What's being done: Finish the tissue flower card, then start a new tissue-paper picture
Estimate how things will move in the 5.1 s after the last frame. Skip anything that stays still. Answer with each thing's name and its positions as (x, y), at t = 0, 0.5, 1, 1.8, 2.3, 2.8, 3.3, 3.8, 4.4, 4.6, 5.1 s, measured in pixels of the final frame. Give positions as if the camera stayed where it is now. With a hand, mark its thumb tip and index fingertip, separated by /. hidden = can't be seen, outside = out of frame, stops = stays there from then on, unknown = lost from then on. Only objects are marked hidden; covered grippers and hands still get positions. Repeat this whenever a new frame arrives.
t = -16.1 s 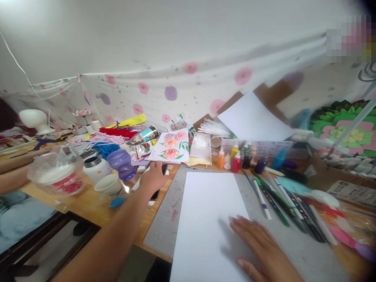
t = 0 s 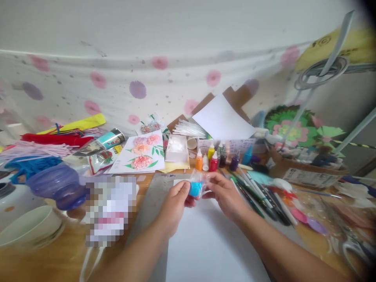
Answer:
small clear bag of blue clay: (196, 188) (201, 187) (198, 189) (195, 189) (196, 194) (195, 189) (198, 194) (204, 201) (191, 196) (191, 195) (188, 190)
piece of blue clay: hidden hidden hidden hidden hidden hidden hidden hidden (205, 193) (206, 195) (216, 175)
left hand: (192, 181)/(196, 192) (199, 189)/(193, 187) (193, 187)/(192, 192) (191, 185)/(191, 189) (190, 190)/(185, 197) (185, 185)/(182, 191) (200, 199)/(202, 189) (199, 203)/(208, 199) (196, 197)/(195, 195) (196, 196)/(194, 194) (195, 190)/(191, 189)
right hand: (207, 182)/(204, 180) (207, 181)/(209, 188) (205, 182)/(206, 189) (203, 196)/(202, 194) (198, 200)/(197, 189) (202, 194)/(204, 185) (201, 197)/(203, 189) (203, 199)/(204, 197) (199, 200)/(199, 192) (201, 200)/(202, 195) (220, 178)/(219, 170)

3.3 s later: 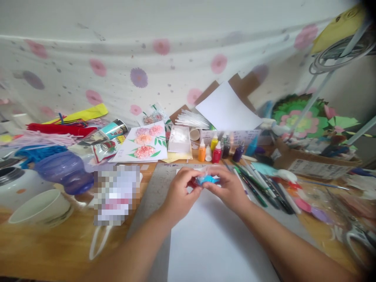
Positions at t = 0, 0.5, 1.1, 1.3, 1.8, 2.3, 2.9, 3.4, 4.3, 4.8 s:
small clear bag of blue clay: (200, 180) (208, 187) (194, 182) (193, 181) (191, 177) (193, 174) (194, 175) (195, 174) (22, 262) outside
piece of blue clay: hidden hidden (207, 181) (208, 183) (218, 163) (206, 172) (204, 174) (255, 144) (215, 166) (213, 170)
left hand: (201, 186)/(204, 177) (200, 190)/(210, 185) (197, 185)/(197, 183) (198, 183)/(195, 181) (196, 177)/(193, 177) (198, 176)/(197, 174) (199, 177)/(197, 174) (197, 176)/(194, 174) (44, 253)/(36, 255) (8, 237)/outside
right hand: (203, 184)/(204, 177) (204, 186)/(206, 184) (201, 187)/(201, 179) (202, 187)/(204, 182) (222, 165)/(221, 158) (211, 178)/(209, 166) (210, 179)/(209, 176) (255, 152)/(255, 149) (218, 170)/(218, 161) (216, 172)/(217, 164)

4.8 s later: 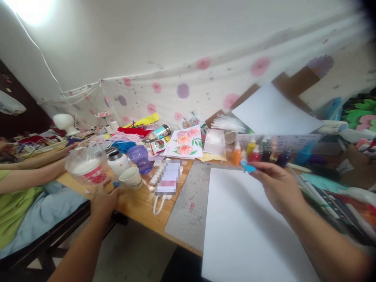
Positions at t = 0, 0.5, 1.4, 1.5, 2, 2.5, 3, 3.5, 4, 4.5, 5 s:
piece of blue clay: (248, 168) (247, 167) hidden hidden hidden hidden (233, 173) (236, 167) (229, 172) (224, 171) hidden
left hand: (119, 186)/(112, 185) (176, 179)/(166, 171) (242, 163)/(237, 151) (241, 165)/(236, 152) unknown
right hand: (252, 170)/(253, 163) (253, 169)/(252, 165) (205, 200)/(203, 157) (204, 208)/(201, 160) (210, 200)/(212, 156) (209, 192)/(213, 151) (222, 178)/(225, 149) (227, 169)/(226, 156) (222, 180)/(219, 153) (214, 199)/(215, 159) (210, 208)/(208, 165)

